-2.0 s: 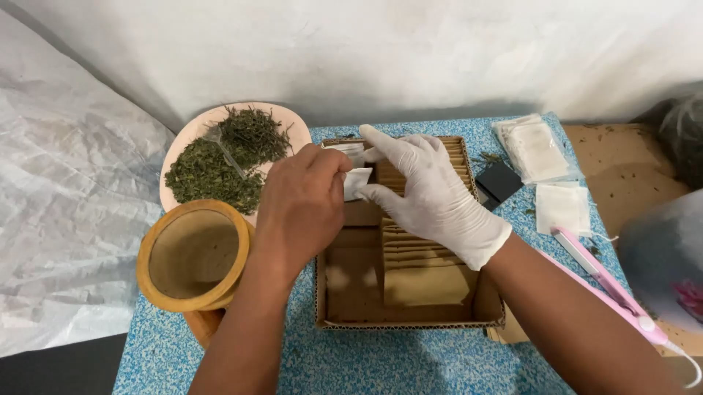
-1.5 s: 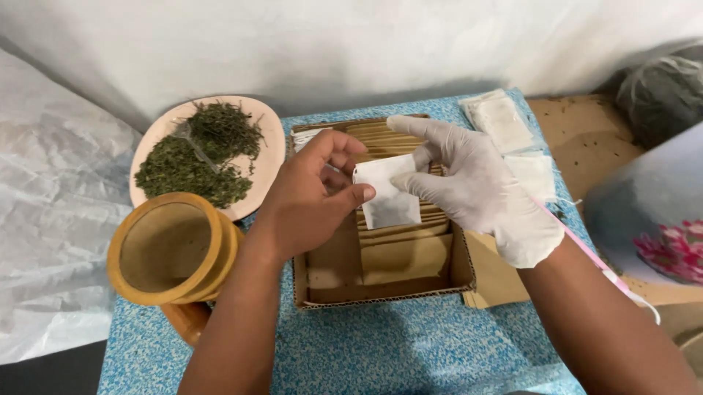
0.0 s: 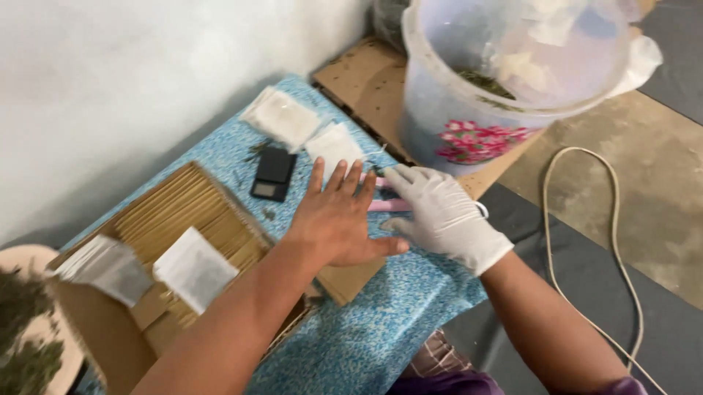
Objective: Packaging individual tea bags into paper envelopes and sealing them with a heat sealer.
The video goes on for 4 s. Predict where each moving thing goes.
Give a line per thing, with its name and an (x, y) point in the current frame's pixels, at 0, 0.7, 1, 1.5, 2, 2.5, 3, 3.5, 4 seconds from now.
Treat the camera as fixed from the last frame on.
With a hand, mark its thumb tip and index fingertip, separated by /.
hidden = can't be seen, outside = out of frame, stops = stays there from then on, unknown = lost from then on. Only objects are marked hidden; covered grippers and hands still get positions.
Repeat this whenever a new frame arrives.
white filled tea bag: (196, 270) (196, 270) (196, 270) (196, 270) (201, 266) (176, 275) (112, 327) (143, 294) (144, 290)
pink handheld heat sealer: (392, 197) (399, 196) (360, 193) (198, 224) (108, 235) (123, 229) (117, 276) (139, 263) (132, 265)
left hand: (415, 247)/(373, 177) (366, 212)/(368, 173) (330, 221)/(324, 167) (190, 281)/(150, 260) (172, 263)/(152, 262) (133, 276)/(119, 271) (86, 322)/(18, 319) (106, 280)/(36, 291) (130, 281)/(115, 280)
right hand: (392, 225)/(383, 169) (391, 218)/(386, 169) (354, 224)/(341, 166) (224, 245)/(181, 197) (129, 239)/(114, 198) (147, 236)/(128, 209) (151, 275)/(113, 243) (168, 258)/(139, 236) (168, 259)/(138, 235)

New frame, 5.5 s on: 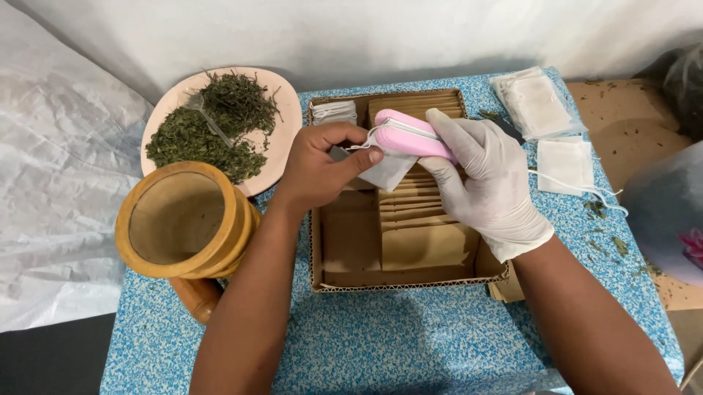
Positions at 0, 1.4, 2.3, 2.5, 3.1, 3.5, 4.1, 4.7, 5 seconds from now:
white filled tea bag: (389, 167) (389, 167) (382, 164) (382, 172) (349, 167) (352, 173) (352, 165) (353, 163) (346, 161)
pink handheld heat sealer: (427, 138) (424, 140) (419, 146) (412, 150) (385, 143) (390, 149) (387, 151) (387, 149) (380, 146)
left hand: (379, 150)/(374, 148) (380, 152)/(372, 153) (400, 179)/(387, 112) (394, 166)/(389, 116) (347, 136)/(347, 123) (357, 145)/(355, 125) (349, 141)/(352, 127) stops
right hand: (425, 155)/(432, 111) (420, 157)/(430, 115) (420, 167)/(423, 122) (408, 170)/(409, 122) (394, 157)/(396, 120) (389, 171)/(406, 139) (386, 175)/(393, 125) (382, 178)/(388, 92) (355, 167)/(361, 78)

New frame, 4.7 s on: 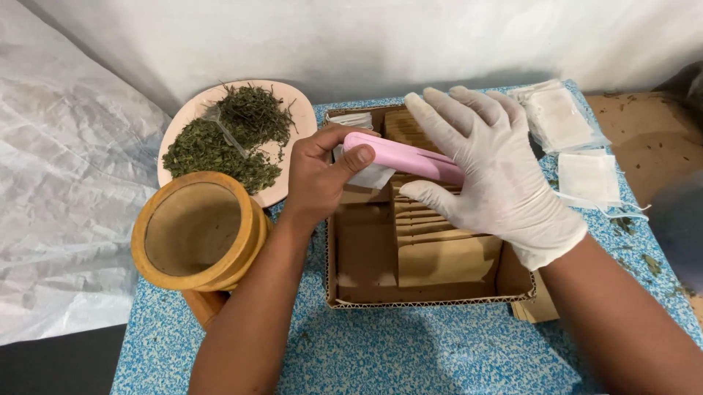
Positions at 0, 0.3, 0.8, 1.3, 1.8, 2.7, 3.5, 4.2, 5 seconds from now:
right hand: (404, 190)/(412, 103) (377, 178)/(385, 89) (387, 166)/(393, 137) (384, 165)/(404, 152) (386, 166)/(399, 148) (387, 171)/(399, 144) stops

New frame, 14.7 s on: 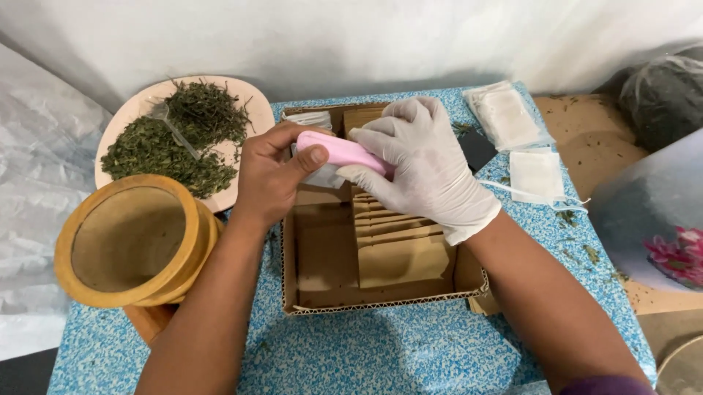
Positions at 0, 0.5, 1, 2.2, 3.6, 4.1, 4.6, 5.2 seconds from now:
white filled tea bag: (325, 176) (326, 176) (326, 174) (380, 197) (387, 194) (394, 197) (395, 195) (401, 197)
pink handheld heat sealer: (354, 155) (353, 155) (353, 154) (412, 173) (416, 164) (422, 173) (421, 169) (431, 174)
left hand: (325, 150)/(327, 135) (325, 148)/(328, 134) (325, 148)/(329, 134) (378, 176)/(379, 161) (386, 165)/(381, 157) (391, 169)/(371, 193) (389, 167)/(386, 168) (405, 169)/(392, 187)
right hand: (344, 168)/(352, 143) (343, 168)/(353, 145) (350, 165)/(347, 129) (403, 197)/(405, 184) (412, 180)/(404, 167) (421, 188)/(413, 184) (413, 187)/(412, 185) (430, 184)/(440, 197)

